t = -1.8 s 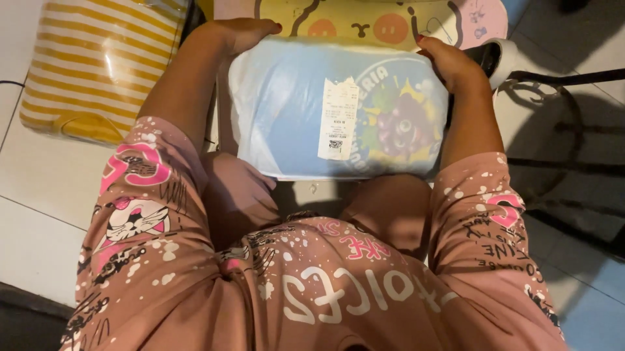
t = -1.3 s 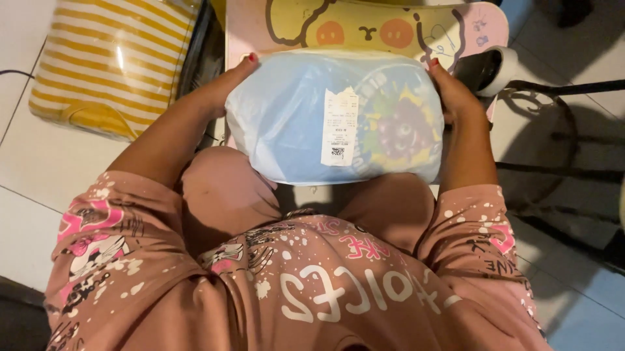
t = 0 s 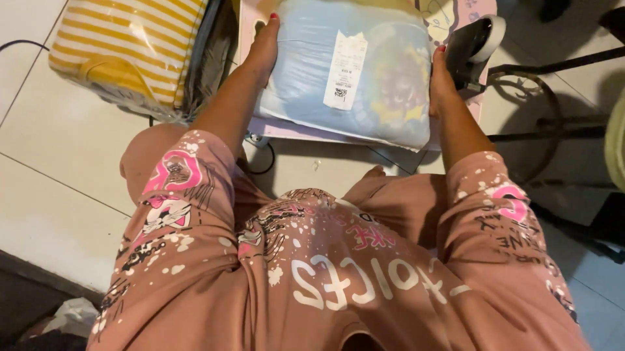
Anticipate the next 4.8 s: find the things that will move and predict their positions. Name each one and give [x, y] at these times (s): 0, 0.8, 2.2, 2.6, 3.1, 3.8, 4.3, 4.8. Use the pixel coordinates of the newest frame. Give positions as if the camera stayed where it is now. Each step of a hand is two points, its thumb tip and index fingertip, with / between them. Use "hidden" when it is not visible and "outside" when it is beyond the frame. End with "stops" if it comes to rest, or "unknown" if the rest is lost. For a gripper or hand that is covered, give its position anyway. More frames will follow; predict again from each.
white translucent plastic bag with label: [347, 73] [343, 88] [336, 95] [348, 98] [345, 91] [344, 80] [346, 79] [343, 91]
folded clothes bundle in clear plastic: [347, 73] [343, 88] [336, 95] [348, 98] [345, 91] [344, 80] [346, 79] [343, 91]
left hand: [270, 19]/[274, 28] [287, 70]/[261, 51] [304, 75]/[287, 47] [298, 75]/[279, 48] [261, 55]/[263, 53] [267, 61]/[272, 64] [270, 61]/[261, 58] [328, 2]/[324, 18]
right hand: [444, 49]/[417, 59] [418, 66]/[413, 68] [335, 95]/[349, 64] [429, 87]/[418, 93] [431, 81]/[412, 86] [419, 21]/[422, 21] [413, 25]/[404, 43] [413, 25]/[399, 47]

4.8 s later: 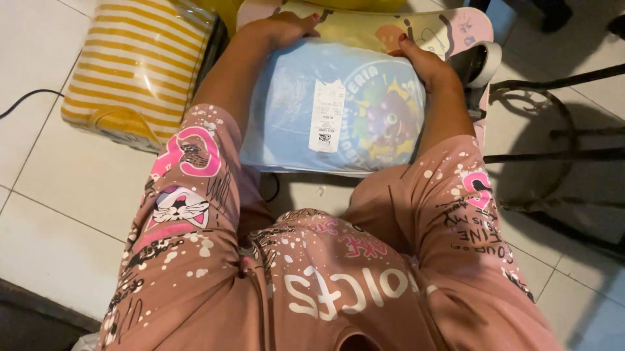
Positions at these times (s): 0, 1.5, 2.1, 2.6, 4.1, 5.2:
white translucent plastic bag with label: [337, 105] [334, 93] [339, 86] [335, 82] [323, 74] [337, 80]
folded clothes bundle in clear plastic: [337, 105] [334, 93] [339, 86] [335, 82] [323, 74] [337, 80]
left hand: [316, 20]/[314, 35] [251, 54]/[269, 63] [250, 81]/[259, 85] [257, 84]/[268, 93] [250, 20]/outside [265, 63]/[247, 48]
right hand: [403, 37]/[392, 58] [418, 42]/[410, 53] [421, 60]/[419, 77] [408, 38]/[413, 26] [342, 7]/[362, 23] [421, 31]/[425, 22]

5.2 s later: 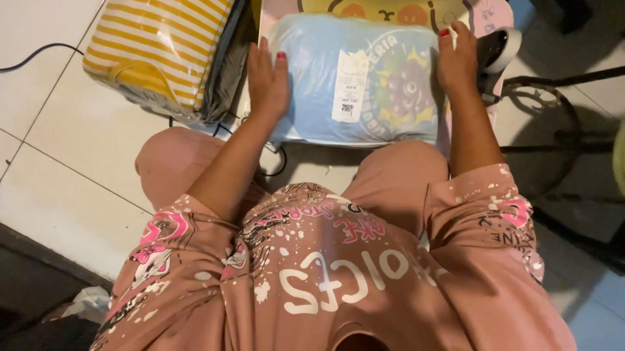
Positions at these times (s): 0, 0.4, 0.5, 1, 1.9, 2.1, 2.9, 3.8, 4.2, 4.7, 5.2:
white translucent plastic bag with label: [353, 80] [356, 85] [354, 87] [356, 91] [351, 92] [351, 93] [358, 91] [352, 85] stops
folded clothes bundle in clear plastic: [353, 80] [356, 85] [354, 87] [356, 91] [351, 92] [351, 93] [358, 91] [352, 85] stops
left hand: [282, 57]/[264, 40] [300, 61]/[277, 40] [312, 60]/[292, 34] [328, 73]/[320, 46] [336, 97]/[336, 58] [341, 92]/[334, 56] [289, 62]/[279, 55] [275, 43]/[282, 48] [274, 48]/[275, 49] [279, 40]/[286, 49] [280, 41]/[270, 56]
right hand: [445, 36]/[450, 26] [415, 55]/[424, 39] [402, 59]/[412, 40] [389, 74]/[397, 57] [371, 75]/[369, 60] [368, 71]/[373, 55] [440, 75]/[425, 81] [439, 70]/[425, 78] [439, 70]/[421, 79] [448, 71]/[426, 79] [447, 73]/[432, 76]

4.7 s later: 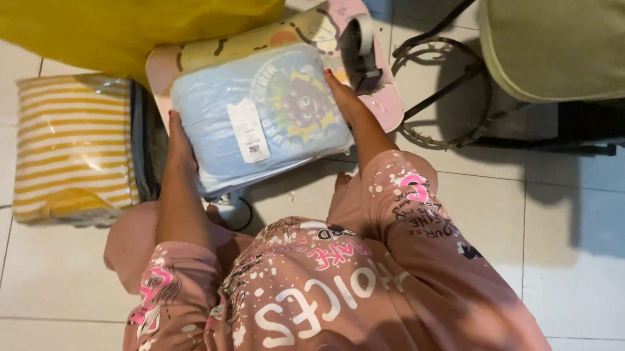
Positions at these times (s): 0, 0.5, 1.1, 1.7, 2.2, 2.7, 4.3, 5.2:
white translucent plastic bag with label: [262, 117] [258, 119] [256, 125] [252, 121] [256, 111] [258, 81] [265, 135] [258, 138]
folded clothes bundle in clear plastic: [262, 117] [276, 114] [241, 133] [206, 137] [223, 127] [203, 109] hidden hidden
left hand: [173, 113]/[188, 116] [176, 114]/[178, 129] [160, 126]/[166, 126] [234, 127]/[214, 104] [165, 101]/[172, 104] [147, 107]/[174, 104] [181, 134]/[180, 130] [165, 125]/[164, 125]
right hand: [328, 70]/[320, 84] [328, 72]/[323, 79] [318, 75]/[325, 88] [272, 103]/[274, 76] [314, 58]/[318, 59] [353, 43]/[324, 37] [302, 152]/[301, 144] [286, 131]/[290, 128]

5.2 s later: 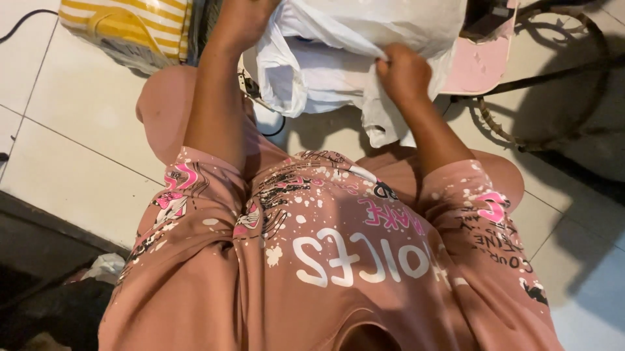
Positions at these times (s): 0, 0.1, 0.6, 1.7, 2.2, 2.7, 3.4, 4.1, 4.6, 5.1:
white translucent plastic bag with label: [356, 54] [352, 54] [356, 60] [375, 10] [349, 40] [345, 44] [356, 55] outside outside [451, 37]
folded clothes bundle in clear plastic: hidden hidden [394, 14] [394, 14] [394, 14] [394, 14] [394, 14] [358, 42] [354, 52] [344, 52]
left hand: outside outside [280, 5]/outside outside outside [291, 8]/outside [277, 42]/[280, 36] unknown
right hand: [385, 60]/[391, 58] [418, 38]/[421, 38] [451, 15]/outside [451, 31]/[454, 18] outside/[476, 1] [465, 2]/[472, 1] [421, 68]/[425, 61] outside/[456, 8] [461, 4]/[444, 25] [443, 39]/[440, 43]

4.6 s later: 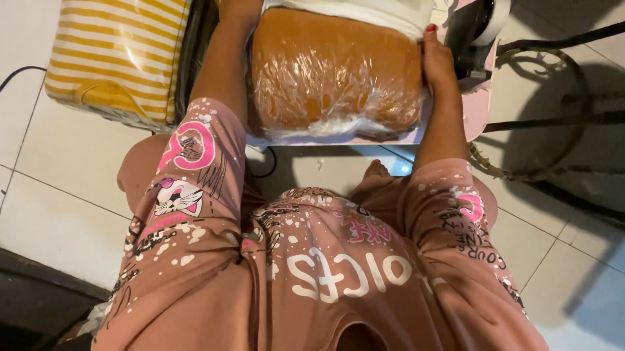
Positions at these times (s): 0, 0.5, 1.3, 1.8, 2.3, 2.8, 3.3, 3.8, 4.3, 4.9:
white translucent plastic bag with label: [356, 10] [414, 51] [249, 68] stops
folded clothes bundle in clear plastic: [337, 72] [329, 74] [339, 69] [335, 70] [326, 78] [330, 83] [332, 83] [333, 83] [328, 81] [322, 84]
right hand: [427, 29]/[416, 47] [415, 58]/[413, 62] [381, 64]/[385, 59] [380, 79]/[386, 80] [381, 121]/[380, 116] [383, 123]/[380, 89] [382, 108]/[381, 103] [377, 115]/[374, 111] [375, 112]/[375, 108] [382, 92]/[379, 80]

